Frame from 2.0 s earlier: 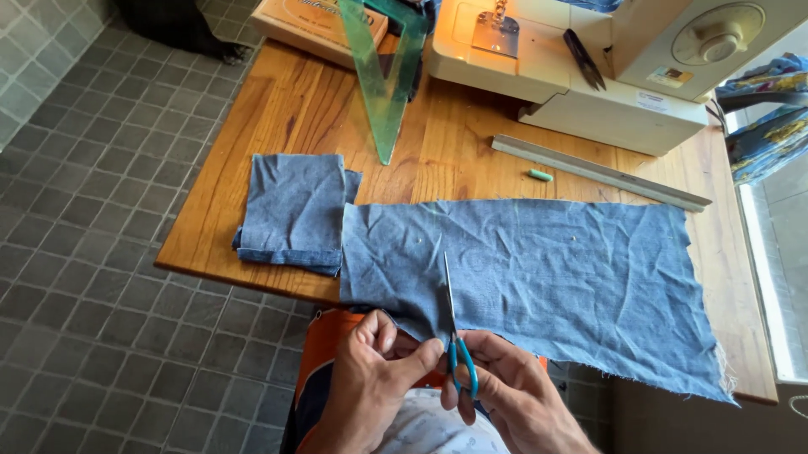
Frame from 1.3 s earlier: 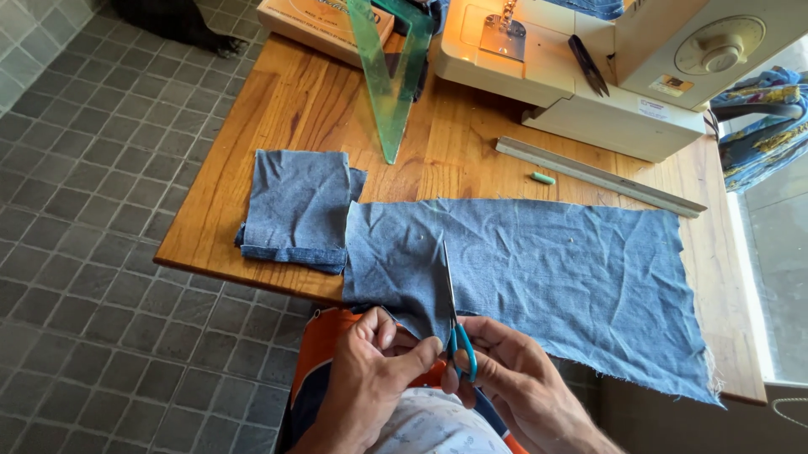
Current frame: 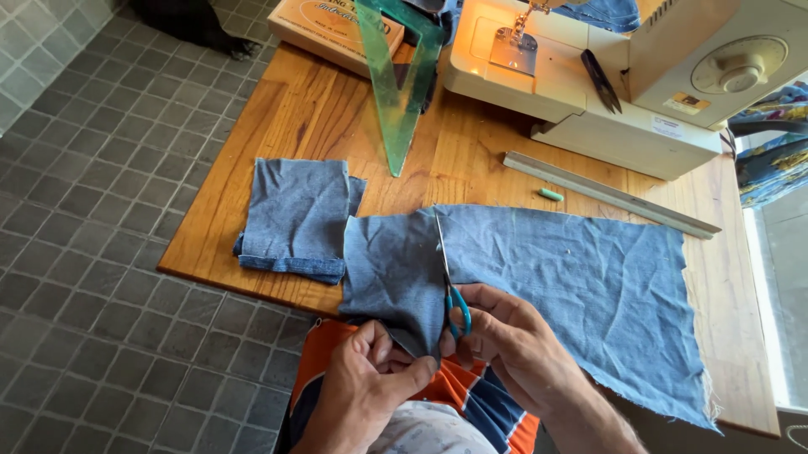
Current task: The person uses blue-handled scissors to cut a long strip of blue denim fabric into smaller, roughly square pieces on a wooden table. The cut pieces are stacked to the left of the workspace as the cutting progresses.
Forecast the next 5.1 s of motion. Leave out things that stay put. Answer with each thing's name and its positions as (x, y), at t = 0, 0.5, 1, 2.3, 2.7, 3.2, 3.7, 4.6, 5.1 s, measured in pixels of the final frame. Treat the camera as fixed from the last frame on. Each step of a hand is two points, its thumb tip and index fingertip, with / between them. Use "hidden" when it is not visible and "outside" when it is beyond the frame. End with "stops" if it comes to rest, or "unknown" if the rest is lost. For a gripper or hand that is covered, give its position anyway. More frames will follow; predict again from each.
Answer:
blue-handled scissors: (449, 285) (471, 317) (478, 315) (474, 281) (474, 278) (478, 283) (486, 266) (499, 259) (504, 247)
long blue denim strip: (543, 290) (558, 294) (579, 286) (588, 285) (591, 286) (598, 289) (608, 292) (628, 294) (634, 296)
square denim piece: (391, 271) (427, 278) (424, 285) (419, 272) (419, 273) (423, 269) (427, 270) (444, 268) (443, 267)
left hand: (431, 363)/(383, 360) (431, 374)/(398, 332) (465, 251)/(427, 223) (461, 255)/(445, 245) (461, 260)/(444, 248) (468, 219)/(454, 217) (470, 220)/(464, 218) (485, 222)/(478, 218) (485, 225)/(476, 220)
right hand: (465, 308)/(436, 305) (480, 350)/(455, 323) (493, 359)/(465, 319) (488, 316)/(457, 291) (488, 312)/(458, 287) (484, 320)/(460, 288) (496, 302)/(465, 278) (509, 292)/(481, 271) (512, 282)/(489, 260)

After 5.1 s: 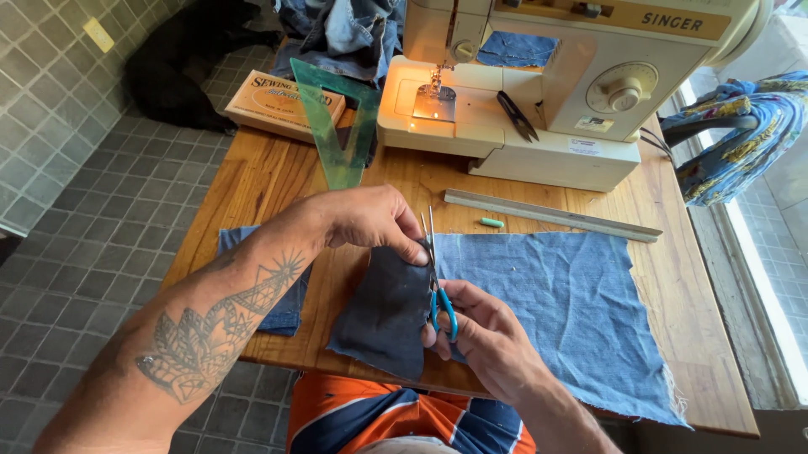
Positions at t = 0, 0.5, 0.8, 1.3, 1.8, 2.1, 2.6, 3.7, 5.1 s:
blue-handled scissors: (436, 282) (437, 280) (439, 277) (440, 275) (460, 274) (487, 280) (552, 306) (462, 431) (463, 408)
long blue denim strip: (545, 313) (553, 311) (555, 312) (554, 313) (521, 310) (521, 310) (521, 310) (543, 297) (537, 276)
square denim piece: (383, 309) (383, 302) (384, 302) (383, 304) (382, 311) (283, 311) (261, 267) stops
left hand: (424, 263)/(418, 260) (423, 242)/(421, 239) (424, 245)/(426, 246) (429, 247)/(425, 249) (411, 256)/(407, 255) (308, 267)/(302, 274) (285, 204)/(280, 198) (448, 326)/(451, 332) (453, 361)/(464, 353)
right hand: (444, 315)/(426, 296) (446, 309)/(425, 289) (444, 306)/(425, 288) (448, 304)/(428, 289) (456, 306)/(445, 274) (482, 314)/(477, 276) (537, 345)/(538, 304) outside/(449, 437) (468, 445)/(452, 409)

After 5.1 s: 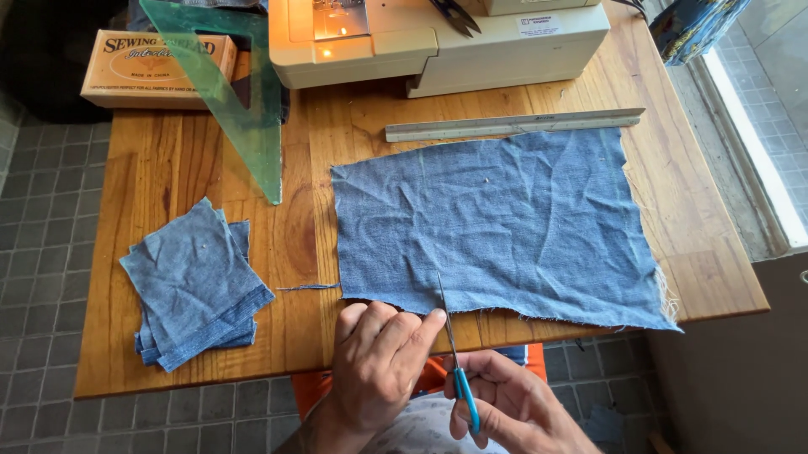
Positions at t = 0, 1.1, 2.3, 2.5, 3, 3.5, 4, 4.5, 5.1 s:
blue-handled scissors: (457, 366) (459, 351) (452, 327) (450, 311) (444, 299) (442, 296) (437, 293) (434, 282) (432, 259)
long blue denim strip: (495, 230) (487, 256) (472, 243) (468, 246) (456, 255) (443, 256) (429, 262) (415, 262) (428, 251)
left hand: (430, 330)/(442, 314) (439, 323)/(440, 327) (446, 333)/(440, 336) (448, 340)/(440, 342) (445, 345)/(437, 346) (448, 341)/(434, 352) (439, 336)/(430, 345) (435, 332)/(425, 350) (442, 342)/(432, 351)
right hand: (469, 406)/(446, 368) (475, 383)/(446, 361) (467, 354)/(438, 348) (465, 340)/(439, 343) (458, 327)/(439, 333) (454, 324)/(434, 322) (446, 323)/(426, 322) (446, 308)/(427, 301) (446, 281)/(431, 288)

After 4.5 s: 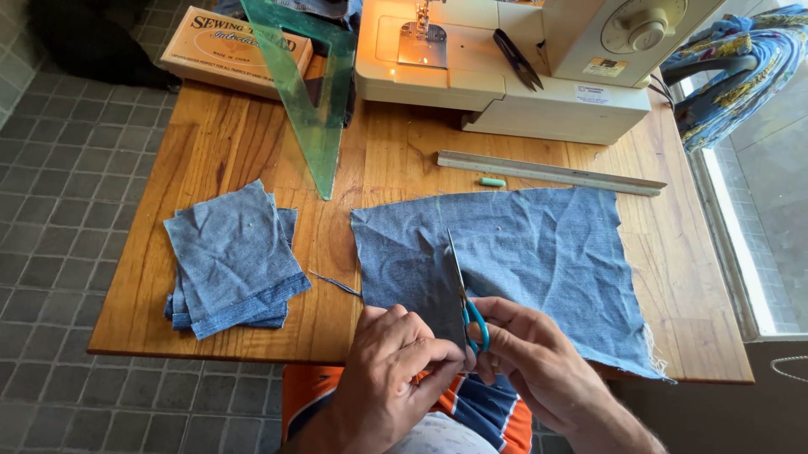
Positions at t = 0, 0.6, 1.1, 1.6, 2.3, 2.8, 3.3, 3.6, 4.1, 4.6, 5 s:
blue-handled scissors: (465, 300) (466, 279) (460, 268) (464, 295) (481, 313) (476, 295) (481, 301) (482, 288) (480, 278) (484, 271) (491, 276)
long blue denim strip: (505, 271) (516, 264) (515, 259) (522, 262) (544, 267) (544, 268) (547, 269) (549, 266) (549, 264) (552, 262) (556, 262)
square denim piece: (404, 265) (410, 269) (404, 264) (405, 262) (422, 291) (417, 287) (423, 288) (424, 286) (420, 282) (423, 281) (429, 280)
left hand: (466, 346)/(455, 361) (470, 357)/(460, 364) (466, 351)/(458, 359) (468, 371)/(457, 366) (436, 241)/(443, 238) (446, 244)/(430, 241) (451, 243)/(430, 239) (456, 243)/(435, 242) (457, 247)/(442, 245) (464, 252)/(456, 249) (466, 237)/(448, 235)
right hand: (475, 327)/(453, 317) (478, 302)/(458, 306) (477, 288)/(466, 303) (479, 325)/(453, 308) (500, 347)/(464, 321) (500, 328)/(457, 305) (494, 337)/(463, 312) (498, 322)/(464, 301) (494, 311)/(463, 293) (499, 302)/(473, 287) (502, 310)/(475, 282)

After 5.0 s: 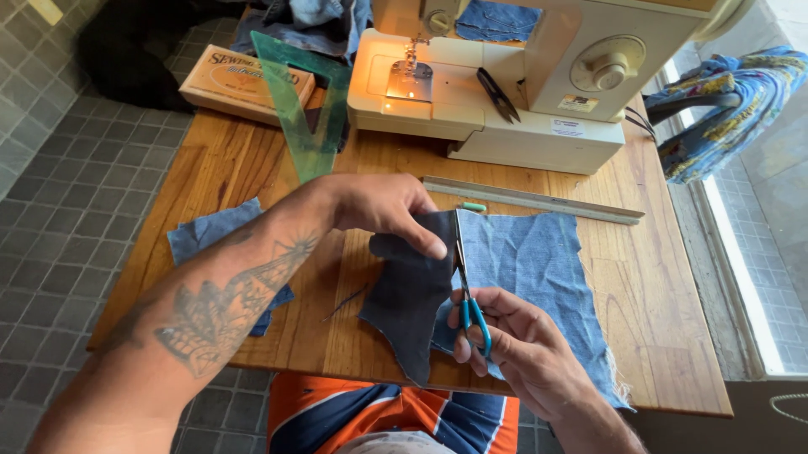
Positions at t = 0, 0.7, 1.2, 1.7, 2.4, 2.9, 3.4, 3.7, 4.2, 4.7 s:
blue-handled scissors: (466, 295) (467, 278) (465, 283) (464, 273) (463, 272) (464, 265) (459, 261) (459, 261) (496, 265) (590, 316)
long blue denim strip: (525, 284) (534, 288) (533, 290) (537, 290) (539, 288) (540, 287) (539, 290) (506, 310) stops
square denim piece: (408, 296) (411, 294) (412, 293) (408, 294) (406, 293) (405, 291) (403, 292) (401, 288) (241, 290) (208, 258)
left hand: (443, 257)/(429, 255) (465, 241)/(446, 250) (463, 237)/(445, 244) (457, 243)/(451, 248) (457, 227)/(449, 233) (454, 224)/(448, 228) (454, 229)/(447, 232) (449, 228)/(442, 232) (235, 239)/(248, 235) (314, 237)/(308, 231)
right hand: (473, 327)/(452, 300) (474, 310)/(452, 289) (471, 317)/(450, 293) (471, 306)/(450, 287) (467, 306)/(450, 278) (466, 298)/(448, 273) (466, 293)/(447, 272) (461, 293)/(447, 265) (488, 298)/(485, 264) (577, 351)/(569, 308)

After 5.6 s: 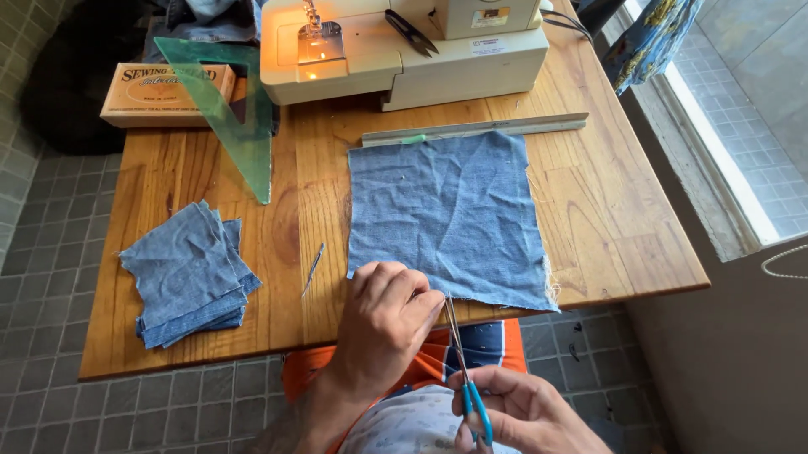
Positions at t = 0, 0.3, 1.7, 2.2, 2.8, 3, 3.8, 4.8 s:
blue-handled scissors: (466, 377) (462, 373) (451, 346) (450, 340) (447, 341) (449, 343) (462, 385) (464, 356)
long blue denim strip: (444, 217) (445, 211) (434, 227) (437, 228) (427, 231) (424, 230) (430, 258) (430, 260)
left hand: (435, 287)/(432, 302) (431, 286)/(433, 298) (429, 316)/(438, 308) (442, 317)/(438, 310) (433, 319)/(435, 316) (431, 317)/(425, 316) (443, 333)/(459, 362) (442, 332)/(472, 340)
right hand: (470, 416)/(448, 385) (467, 410)/(445, 381) (459, 376)/(436, 355) (462, 368)/(433, 349) (459, 371)/(432, 344) (462, 376)/(435, 352) (473, 419)/(448, 390) (475, 388)/(446, 366)

